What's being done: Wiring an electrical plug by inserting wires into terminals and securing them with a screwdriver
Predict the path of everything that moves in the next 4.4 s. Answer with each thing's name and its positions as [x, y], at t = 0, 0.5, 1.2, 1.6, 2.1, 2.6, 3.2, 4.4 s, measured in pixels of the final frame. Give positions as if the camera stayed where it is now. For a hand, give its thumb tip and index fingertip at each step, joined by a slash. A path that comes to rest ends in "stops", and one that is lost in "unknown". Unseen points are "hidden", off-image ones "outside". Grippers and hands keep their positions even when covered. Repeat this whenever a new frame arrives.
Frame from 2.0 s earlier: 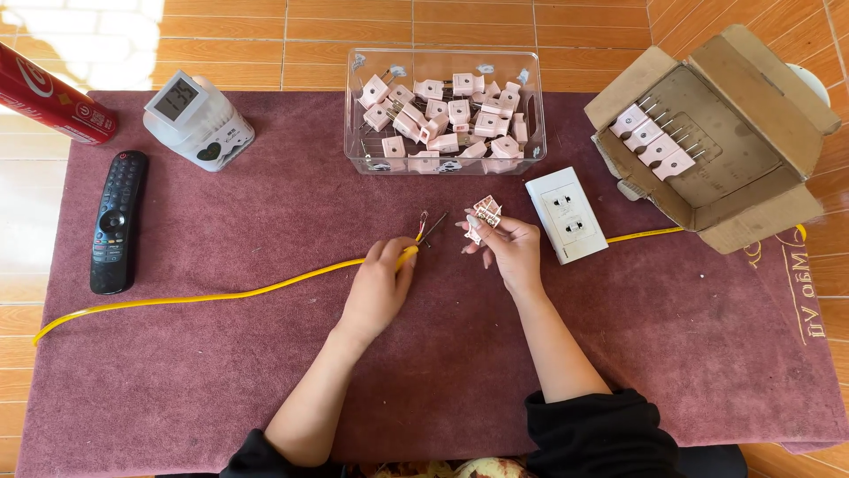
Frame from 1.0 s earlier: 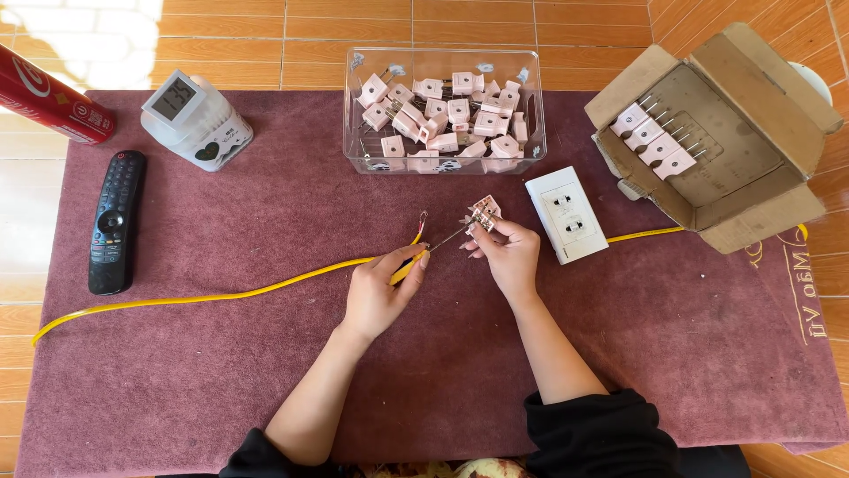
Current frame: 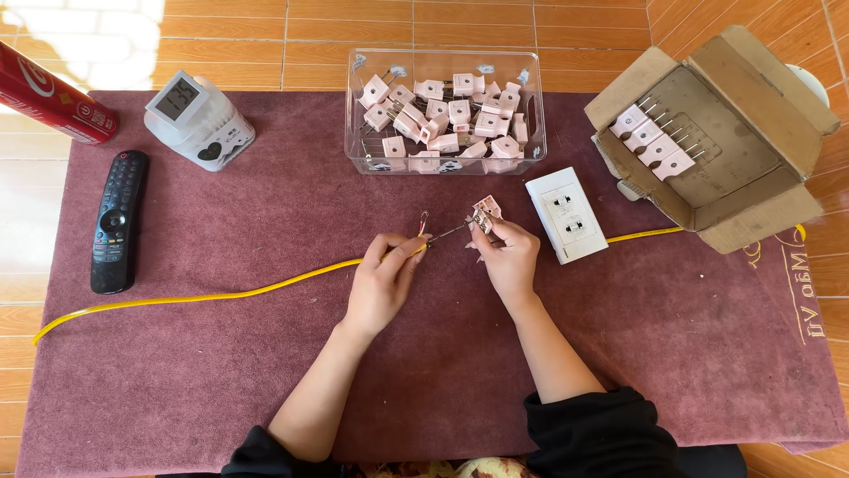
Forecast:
yellow and blue screwdriver: [419, 246] [377, 230] [370, 233] stops
pink two-pin plug: [484, 214] [491, 215] [455, 241] [447, 252] [441, 254] [443, 252] [442, 253] [437, 295]
left hand: [418, 255]/[426, 240] [380, 234]/[375, 225] [437, 264]/[442, 232] [432, 269]/[428, 239] [438, 272]/[432, 240] [436, 276]/[437, 247] [441, 276]/[443, 250] [434, 300]/[440, 255]
right hand: [478, 228]/[482, 213] [486, 213]/[492, 206] [467, 232]/[456, 234] [455, 242]/[444, 243] [439, 258]/[435, 245] [435, 266]/[433, 249] [436, 268]/[435, 253] [447, 296]/[434, 306]

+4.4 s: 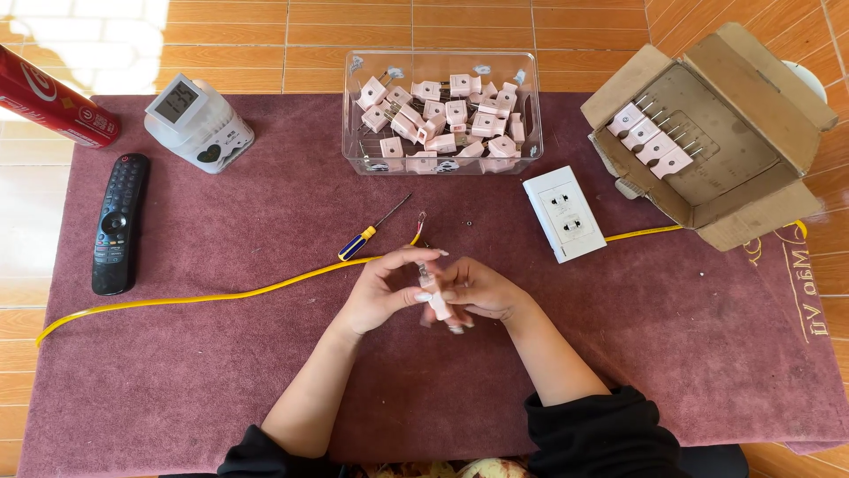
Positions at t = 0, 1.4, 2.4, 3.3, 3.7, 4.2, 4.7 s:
yellow and blue screwdriver: [369, 232] [383, 252] [399, 242] [384, 234] stops
pink two-pin plug: [436, 295] [496, 205] [476, 212] [451, 230] stops
small dark screw: [429, 243] [429, 243] [446, 242] [450, 231] [451, 230] [451, 230] hidden
left hand: [433, 299]/[439, 254] [395, 249]/[390, 241] [402, 244]/[401, 234] [368, 230]/[381, 226] stops
right hand: [446, 295]/[433, 306] [495, 206]/[493, 209] [471, 221]/[476, 216] [452, 242]/[450, 234] [452, 241]/[449, 235] [452, 240]/[450, 234] [458, 234]/[455, 232]

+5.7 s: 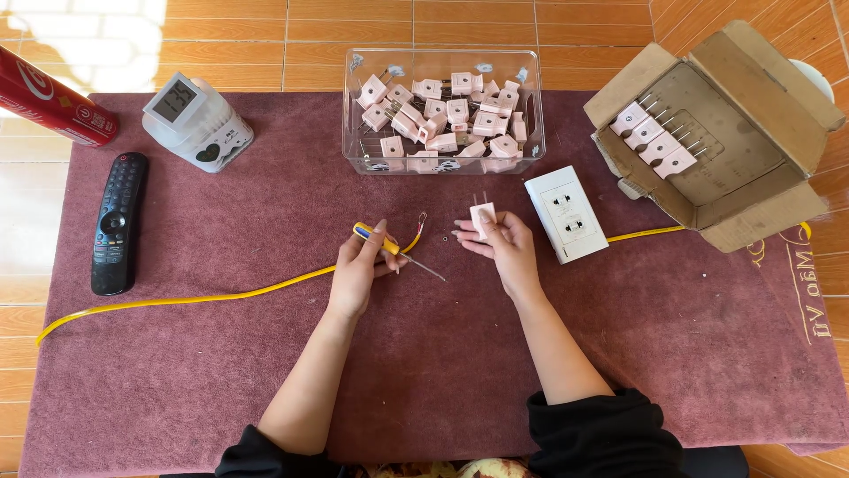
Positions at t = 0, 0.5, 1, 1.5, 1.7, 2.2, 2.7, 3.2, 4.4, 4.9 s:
yellow and blue screwdriver: [391, 247] [386, 239] [386, 239] [378, 236] [373, 235] [385, 242] [382, 237] [379, 236] [370, 233] [378, 231]
pink two-pin plug: [483, 219] [472, 223] [468, 223] [449, 240] [453, 239] [482, 216] [454, 235] [448, 237] [468, 230] [480, 211]
left hand: [376, 225]/[390, 242] [381, 230]/[385, 230] [380, 231]/[386, 232] [362, 227]/[374, 232] [354, 224]/[369, 228] [387, 233]/[388, 234] [375, 227]/[381, 230] [366, 227]/[376, 231] [353, 222]/[366, 227] [371, 227]/[375, 225]
right hand: [486, 213]/[483, 219] [474, 216]/[472, 223] [470, 227]/[468, 223] [454, 243]/[445, 246] [456, 242]/[448, 239] [478, 220]/[479, 214] [454, 246]/[449, 234] [450, 246]/[443, 240] [468, 237]/[465, 234] [472, 221]/[477, 209]

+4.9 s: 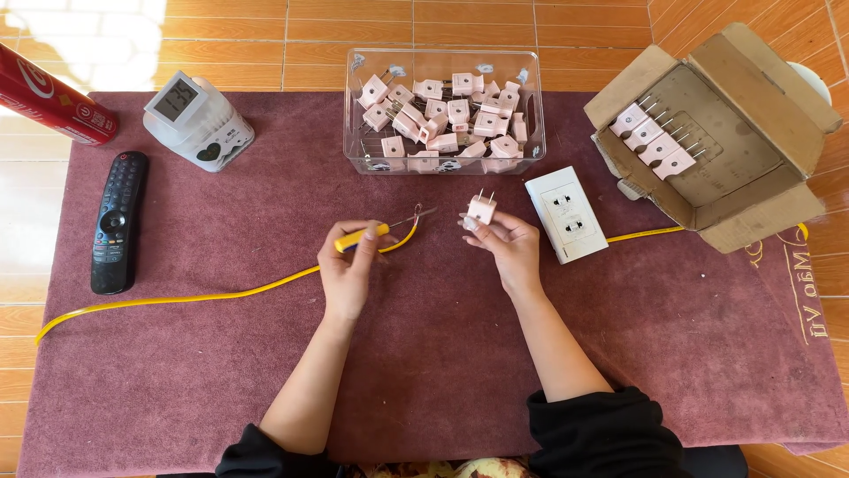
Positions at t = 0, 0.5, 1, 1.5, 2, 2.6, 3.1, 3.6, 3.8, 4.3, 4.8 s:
yellow and blue screwdriver: [378, 231] [410, 245] [416, 260] [411, 252] [410, 241] [409, 240] [409, 242] [409, 246] [416, 242] stops
left hand: [371, 227]/[375, 225] [412, 253]/[414, 237] [417, 262]/[421, 253] [416, 253]/[407, 222] [413, 248]/[407, 216] [406, 243]/[399, 212] [417, 248]/[412, 225] [396, 236]/[404, 217] [408, 252]/[427, 241] [417, 253]/[421, 237] [410, 243]/[423, 245]

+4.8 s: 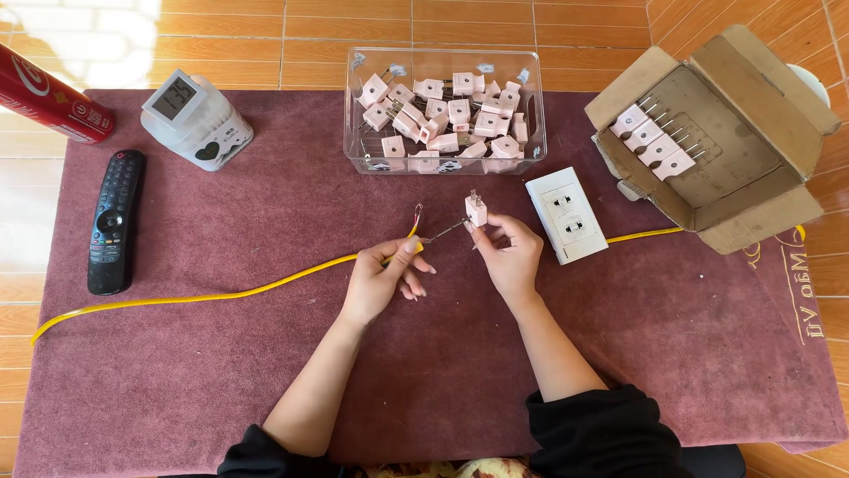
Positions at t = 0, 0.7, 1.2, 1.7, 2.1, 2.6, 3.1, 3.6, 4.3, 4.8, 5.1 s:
yellow and blue screwdriver: [417, 247] [421, 254] [421, 253] [422, 254] [422, 255] [423, 255] [417, 254] [418, 252] [402, 236] [405, 251] [407, 249]
pink two-pin plug: [476, 211] [510, 197] [612, 173] [684, 183] [687, 184] stops
pink two-pin plug: [373, 90] [373, 90] [373, 90] [373, 90] [373, 90] [373, 90] [364, 90] [363, 87] [501, 234] [484, 255] [485, 230]
left hand: [409, 244]/[423, 245] [425, 260]/[429, 244] [425, 260]/[431, 244] [428, 263]/[428, 244] [429, 264]/[428, 245] [430, 265]/[429, 247] [425, 263]/[424, 243] [425, 260]/[423, 242] [398, 241]/[407, 225] [413, 259]/[409, 240] [409, 255]/[411, 237]
right hand: [474, 224]/[484, 213] [502, 207]/[529, 181] [600, 179]/[626, 177] [687, 195]/[703, 183] [700, 183]/[734, 170] [590, 143]/[609, 145] [363, 91]/[383, 70] [360, 89]/[365, 82] [520, 217]/[502, 205] [494, 226]/[471, 227] [482, 231]/[477, 210]

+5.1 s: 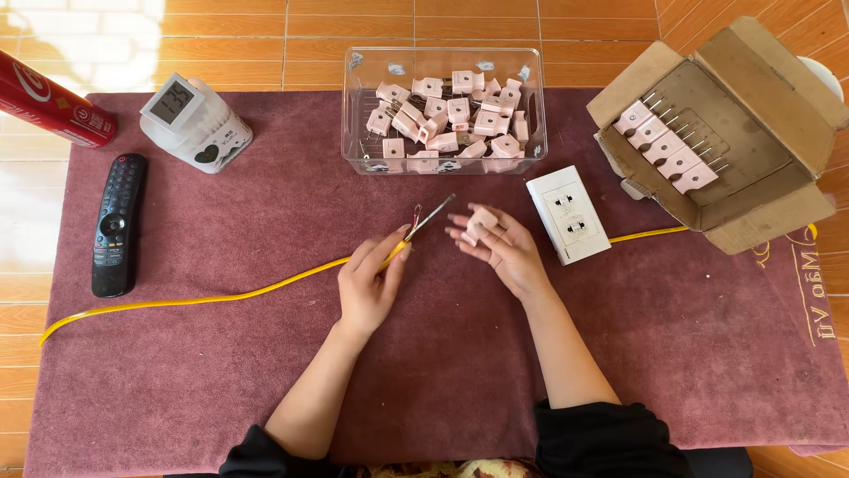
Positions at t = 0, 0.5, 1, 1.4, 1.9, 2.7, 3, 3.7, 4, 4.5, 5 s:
yellow and blue screwdriver: [402, 244] [416, 253] [415, 252] [419, 254] [422, 257] [423, 257] [412, 259] [415, 250] [411, 254] [408, 249] [408, 245]
left hand: [405, 251]/[406, 232] [418, 255]/[423, 245] [415, 256]/[424, 246] [417, 259]/[427, 249] [418, 257]/[428, 246] [417, 262]/[434, 260] [397, 241]/[416, 255] [427, 259]/[418, 225] [395, 239]/[410, 252] [416, 250]/[411, 237] [417, 251]/[418, 234]

